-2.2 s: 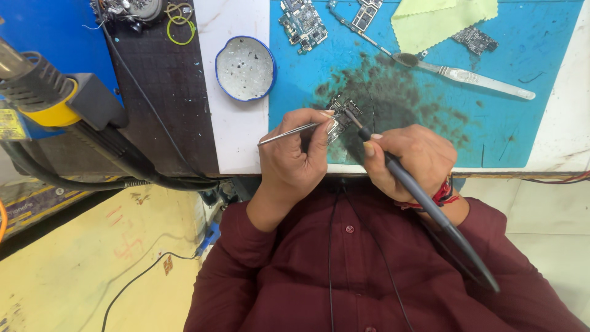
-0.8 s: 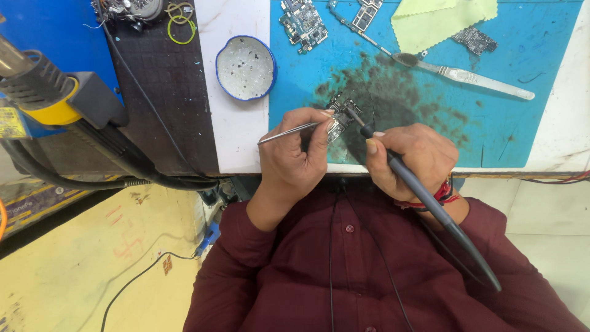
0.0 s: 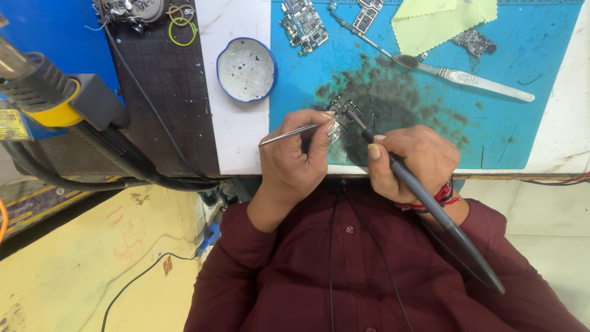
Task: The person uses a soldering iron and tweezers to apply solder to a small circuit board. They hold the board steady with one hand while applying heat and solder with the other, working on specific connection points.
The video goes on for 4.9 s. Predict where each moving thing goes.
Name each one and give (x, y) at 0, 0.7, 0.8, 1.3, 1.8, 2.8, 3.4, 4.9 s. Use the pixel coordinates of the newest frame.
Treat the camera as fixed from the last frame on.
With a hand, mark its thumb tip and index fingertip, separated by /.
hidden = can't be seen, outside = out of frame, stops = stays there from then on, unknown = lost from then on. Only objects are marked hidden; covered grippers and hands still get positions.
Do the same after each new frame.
grey soldering iron: (408, 180) (406, 180) (407, 180) (407, 178) (407, 178) (408, 182) (408, 181) (438, 164)
metal tweezers: (295, 132) (295, 132) (295, 132) (295, 132) (295, 132) (295, 132) (295, 132) (230, 121)
small black circuit board with silver shield: (340, 116) (340, 116) (340, 116) (340, 116) (340, 116) (340, 118) (340, 118) (338, 132)
left hand: (328, 123)/(320, 116) (328, 122)/(320, 115) (328, 122)/(320, 115) (328, 122)/(320, 115) (327, 122)/(319, 116) (328, 123)/(320, 116) (328, 123)/(321, 116) (257, 105)/(248, 100)
right hand: (374, 138)/(386, 139) (372, 138)/(384, 137) (372, 137)/(384, 138) (373, 136)/(385, 139) (373, 136)/(387, 139) (371, 140)/(385, 142) (372, 138)/(385, 138) (407, 137)/(410, 133)

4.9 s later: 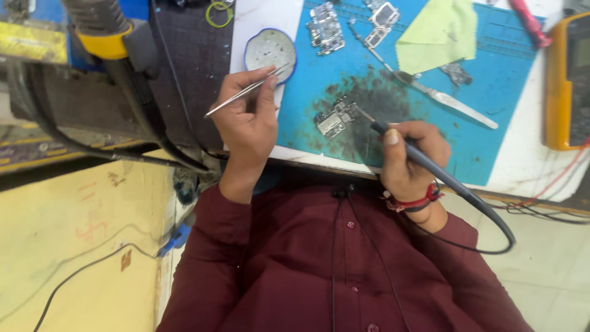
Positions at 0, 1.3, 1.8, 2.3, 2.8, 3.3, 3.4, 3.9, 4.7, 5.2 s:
metal tweezers: (247, 90) (314, 123) (318, 118) (313, 119) stops
left hand: (274, 81)/(266, 75) (341, 115)/(334, 109) (343, 112)/(336, 106) (340, 113)/(334, 108) stops

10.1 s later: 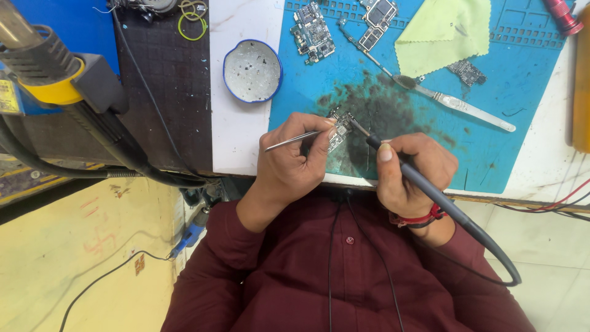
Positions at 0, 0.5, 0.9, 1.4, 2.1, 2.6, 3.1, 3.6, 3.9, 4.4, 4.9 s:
grey soldering iron: (411, 173) (413, 174) (355, 160) (393, 151) (407, 179) (406, 180) (406, 180) (406, 180) (406, 181) stops
metal tweezers: (301, 137) (301, 137) (266, 141) (275, 138) (298, 136) stops
small black circuit board with silver shield: (338, 131) (339, 131) (327, 138) (329, 113) stops
left hand: (331, 129)/(323, 124) (331, 129)/(323, 124) (298, 133)/(282, 125) (311, 131)/(300, 122) (328, 130)/(321, 126) (329, 130)/(322, 126) (329, 130)/(321, 127) (329, 130)/(321, 127) (328, 130)/(320, 127) (328, 131)/(321, 126) (331, 133)/(325, 130)
right hand: (385, 142)/(392, 149) (391, 144)/(395, 145) (346, 142)/(339, 121) (370, 140)/(398, 109) (378, 150)/(384, 152) (377, 149)/(384, 151) (377, 150)/(383, 152) (375, 152)/(382, 152) stops

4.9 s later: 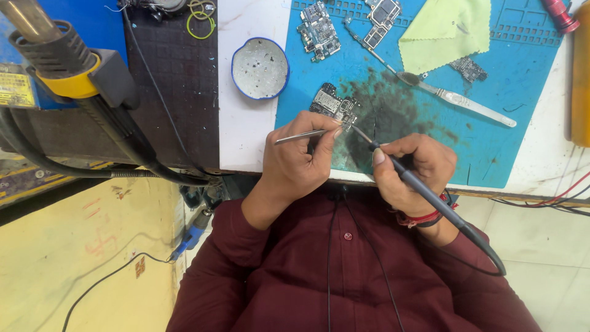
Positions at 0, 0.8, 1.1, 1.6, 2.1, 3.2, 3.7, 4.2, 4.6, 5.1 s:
grey soldering iron: (409, 178) (409, 179) (409, 179) (408, 180) (408, 180) (406, 165) (406, 175) stops
right hand: (379, 150)/(388, 151) (380, 151)/(389, 152) (379, 151)/(388, 151) (377, 152)/(386, 153) (378, 152)/(387, 153) (378, 144)/(393, 135) (373, 144)/(384, 145) stops

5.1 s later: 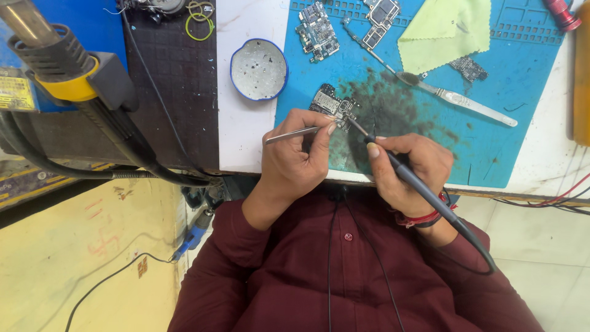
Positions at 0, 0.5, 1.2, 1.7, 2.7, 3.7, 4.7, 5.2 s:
grey soldering iron: (407, 174) (404, 176) (404, 176) (402, 178) (365, 139) (364, 136) (424, 147) (423, 148)
metal tweezers: (301, 132) (301, 132) (300, 131) (299, 131) (274, 127) (276, 116) (300, 113) (309, 111)
small black circuit board with silver shield: (335, 106) (334, 106) (334, 106) (334, 106) (326, 111) (336, 114) (350, 108) (351, 107)
left hand: (330, 124)/(324, 121) (330, 124)/(324, 119) (330, 122)/(324, 119) (328, 122)/(322, 119) (311, 119)/(302, 108) (299, 110)/(292, 103) (331, 109)/(327, 102) (340, 109)/(337, 102)
right hand: (373, 145)/(384, 146) (370, 146)/(379, 145) (369, 146)/(379, 144) (368, 147)/(377, 145) (334, 131)/(351, 96) (330, 129)/(359, 85) (389, 120)/(392, 115) (387, 123)/(394, 120)

